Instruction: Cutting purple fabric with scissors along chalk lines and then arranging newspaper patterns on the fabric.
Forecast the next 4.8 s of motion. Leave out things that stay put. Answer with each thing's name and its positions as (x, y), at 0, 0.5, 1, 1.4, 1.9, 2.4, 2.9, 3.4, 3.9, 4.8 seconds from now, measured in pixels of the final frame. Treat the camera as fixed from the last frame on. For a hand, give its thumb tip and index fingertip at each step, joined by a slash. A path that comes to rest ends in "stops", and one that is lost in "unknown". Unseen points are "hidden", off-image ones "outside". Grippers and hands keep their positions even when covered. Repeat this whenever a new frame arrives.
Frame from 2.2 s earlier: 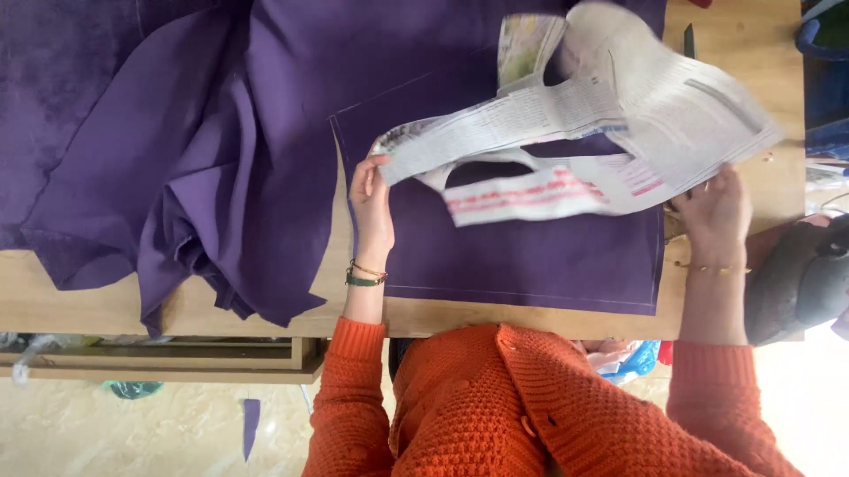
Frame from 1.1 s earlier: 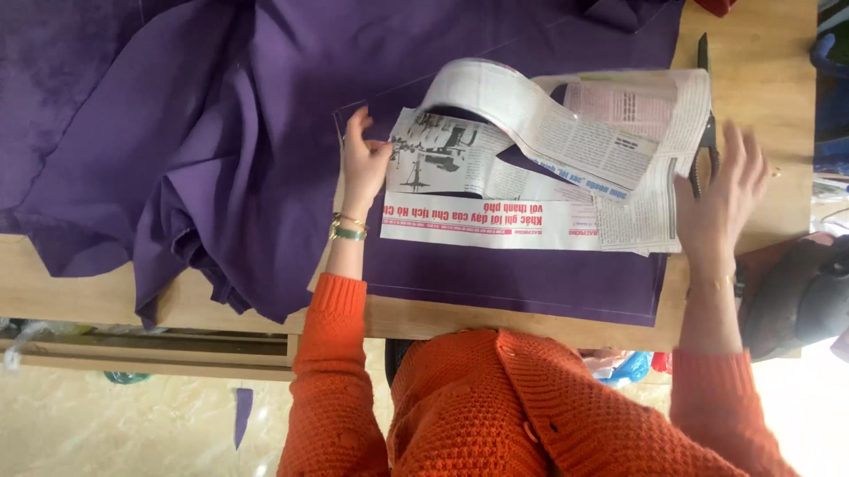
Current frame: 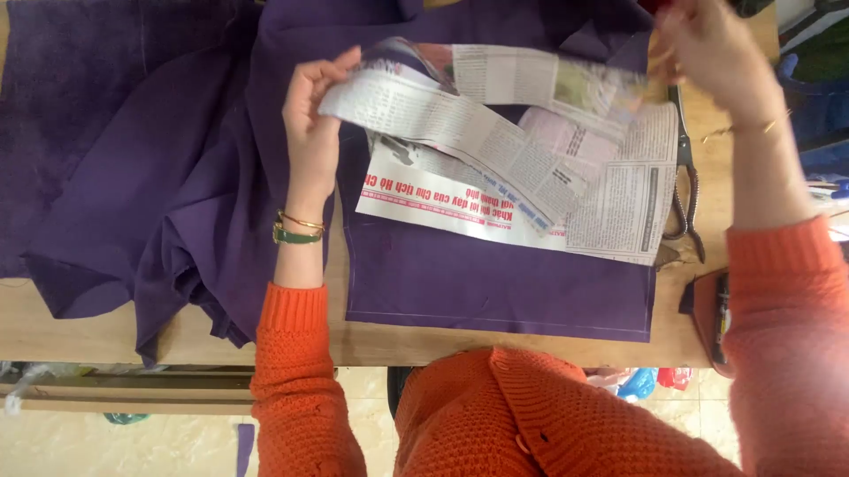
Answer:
slashed newspaper sewing pattern: (517, 159) (503, 159) (517, 54) (530, 203) (498, 226) (493, 223) (488, 217) (500, 192) (511, 202) (518, 200)
left hand: (354, 91)/(346, 78) (333, 119)/(333, 115) (256, 78)/(217, 55) (369, 267)/(368, 254) (366, 291)/(344, 266) (317, 171)/(295, 158) (338, 170)/(334, 151) (374, 204)/(360, 172) (402, 218)/(385, 183) (407, 227)/(392, 191)
right hand: (678, 17)/(655, 36) (602, 128)/(605, 135) outside (662, 223)/(656, 218) (645, 243)/(639, 234) (529, 158)/(539, 133) (409, 78)/(387, 60) (609, 179)/(611, 156) (638, 149)/(646, 138) outside

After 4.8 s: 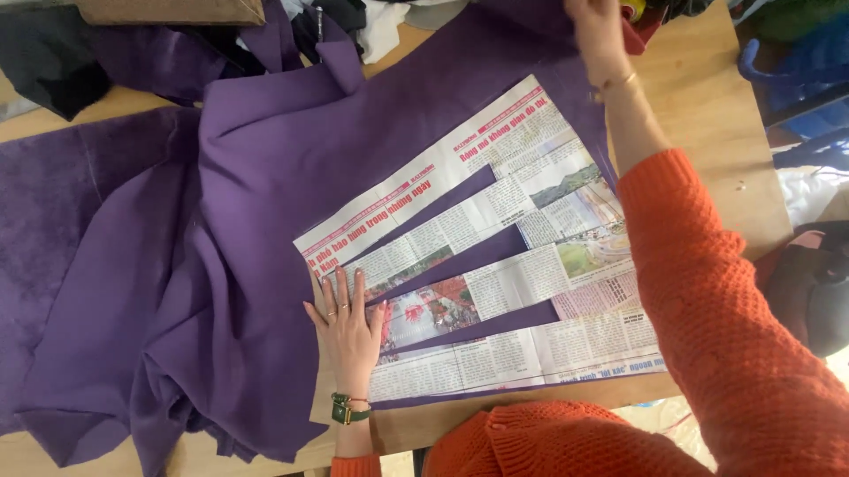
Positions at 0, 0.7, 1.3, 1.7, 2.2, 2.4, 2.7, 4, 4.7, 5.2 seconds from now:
slashed newspaper sewing pattern: (491, 252) (491, 251) (491, 257) (488, 258) (482, 254) (485, 248) (485, 248) (487, 280) (473, 279) (474, 273)
left hand: (382, 303)/(359, 270) (385, 303)/(360, 268) (382, 311)/(352, 281) (375, 297)/(341, 266) (375, 294)/(344, 260) (374, 291)/(343, 259) (376, 292)/(344, 259) (379, 402)/(375, 385) (346, 402)/(341, 398) (367, 392)/(355, 402)
right hand: (566, 12)/outside (558, 96)/(565, 102) (567, 91)/(576, 93) (565, 94)/(576, 95) (549, 97)/(566, 97) (558, 93)/(566, 99) (558, 88)/(573, 98) (677, 355)/(688, 333) (673, 355)/(682, 342) (667, 358)/(669, 347)

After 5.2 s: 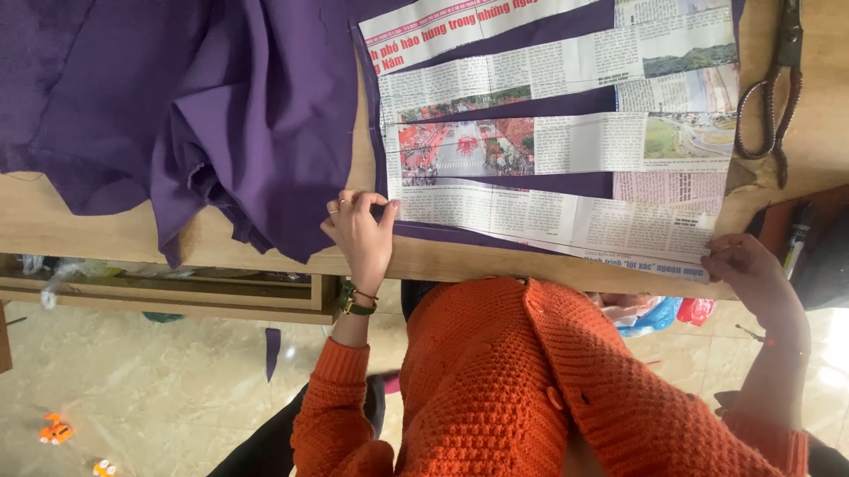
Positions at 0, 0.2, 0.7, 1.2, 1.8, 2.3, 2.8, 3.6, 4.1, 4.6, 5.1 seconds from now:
slashed newspaper sewing pattern: (550, 113) (555, 112) (561, 109) (568, 121) (627, 114) (580, 97) (566, 90) (549, 108) (549, 113) (545, 116) (544, 118)
left hand: (398, 202)/(384, 208) (391, 198)/(380, 207) (392, 198)/(382, 203) (394, 197)/(404, 187) (384, 81)/(375, 89) (385, 44)/(382, 67) (384, 61)/(363, 55) (386, 194)/(375, 197) (384, 168)/(379, 151) (367, 175)/(374, 150) (380, 207)/(377, 160)
right hand: (705, 261)/(711, 253) (707, 263)/(711, 253) (727, 254)/(716, 247) (771, 287)/(752, 261) outside/(840, 221) outside outside (482, 236)/(474, 196) (528, 167)/(522, 158) (523, 188)/(512, 175) (511, 254)/(493, 219)

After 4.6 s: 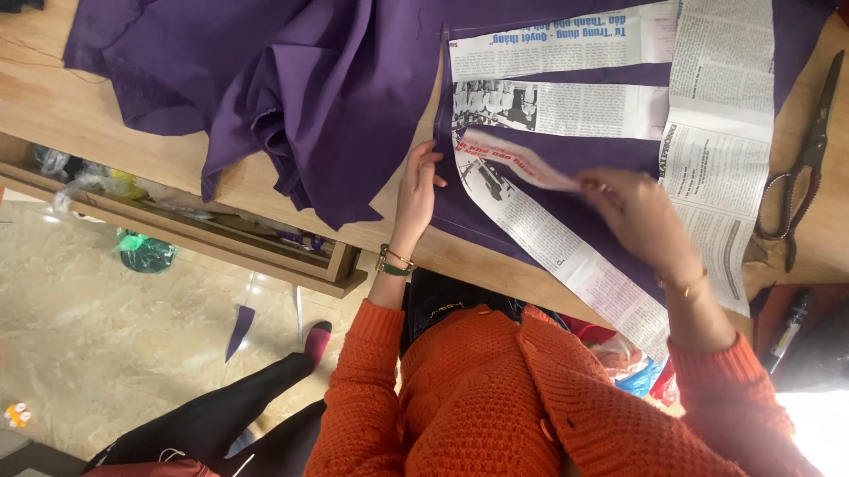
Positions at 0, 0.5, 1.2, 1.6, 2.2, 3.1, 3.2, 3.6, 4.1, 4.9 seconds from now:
slashed newspaper sewing pattern: (610, 133) (603, 138) (606, 130) (610, 132) (610, 151) (619, 145) (616, 144) (612, 147) stops
left hand: (427, 161)/(435, 142) (430, 195)/(439, 149) (451, 182)/(441, 144) (432, 160)/(458, 170) (450, 166)/(442, 155) (447, 177)/(438, 139) (438, 176)/(433, 142) (539, 176)/(552, 178) (560, 197)/(554, 200) (572, 199)/(567, 202)
right hand: (579, 193)/(570, 181) (545, 263)/(536, 225) (605, 187)/(598, 169) (599, 209)/(604, 210) (699, 294)/(724, 289) (716, 281)/(739, 271) (725, 280)/(746, 270) (745, 283)/(757, 270) (735, 292)/(750, 277) (713, 296)/(729, 273)

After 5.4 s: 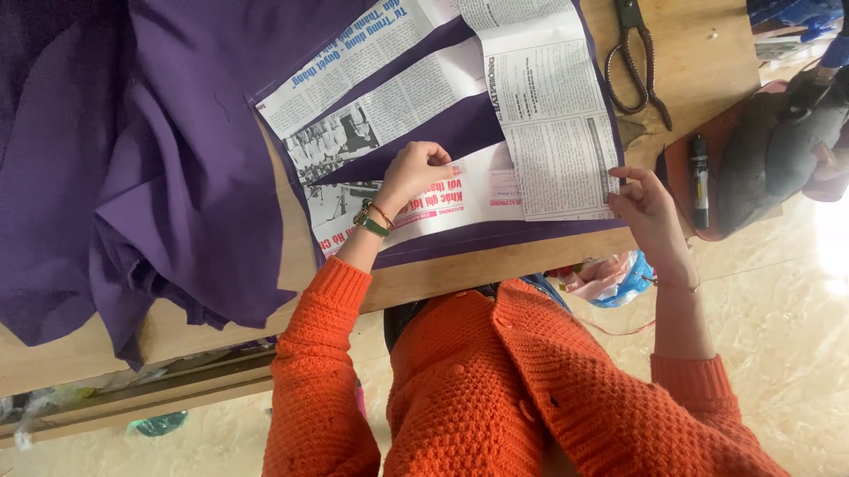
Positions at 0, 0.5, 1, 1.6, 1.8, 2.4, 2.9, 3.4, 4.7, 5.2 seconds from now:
left hand: (455, 172)/(451, 166) (448, 157)/(437, 121) (406, 215)/(377, 180) (419, 217)/(385, 180) (419, 215)/(385, 179) (420, 213)/(385, 176) (432, 207)/(412, 169) (439, 203)/(420, 164) (449, 215)/(428, 179) (427, 219)/(397, 186)
right hand: (613, 199)/(610, 171) (611, 189)/(624, 163) (615, 131)/(621, 109) (607, 131)/(610, 112) (607, 121)/(612, 118) (599, 116)/(596, 117) (601, 123)/(600, 121) (631, 115)/(614, 114) unknown

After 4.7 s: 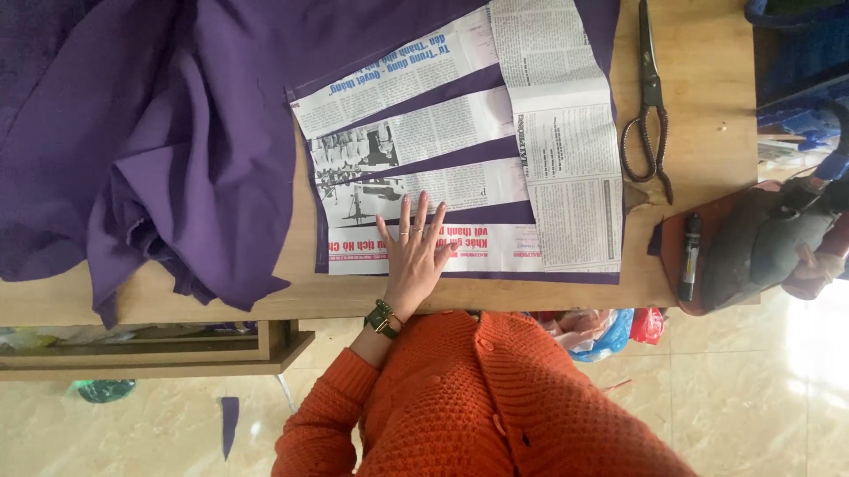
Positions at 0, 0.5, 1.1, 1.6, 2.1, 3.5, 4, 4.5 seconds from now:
left hand: (457, 242)/(444, 204) (436, 241)/(414, 204) (394, 197)/(357, 163) (382, 164)/(344, 127) (384, 167)/(351, 132) unknown

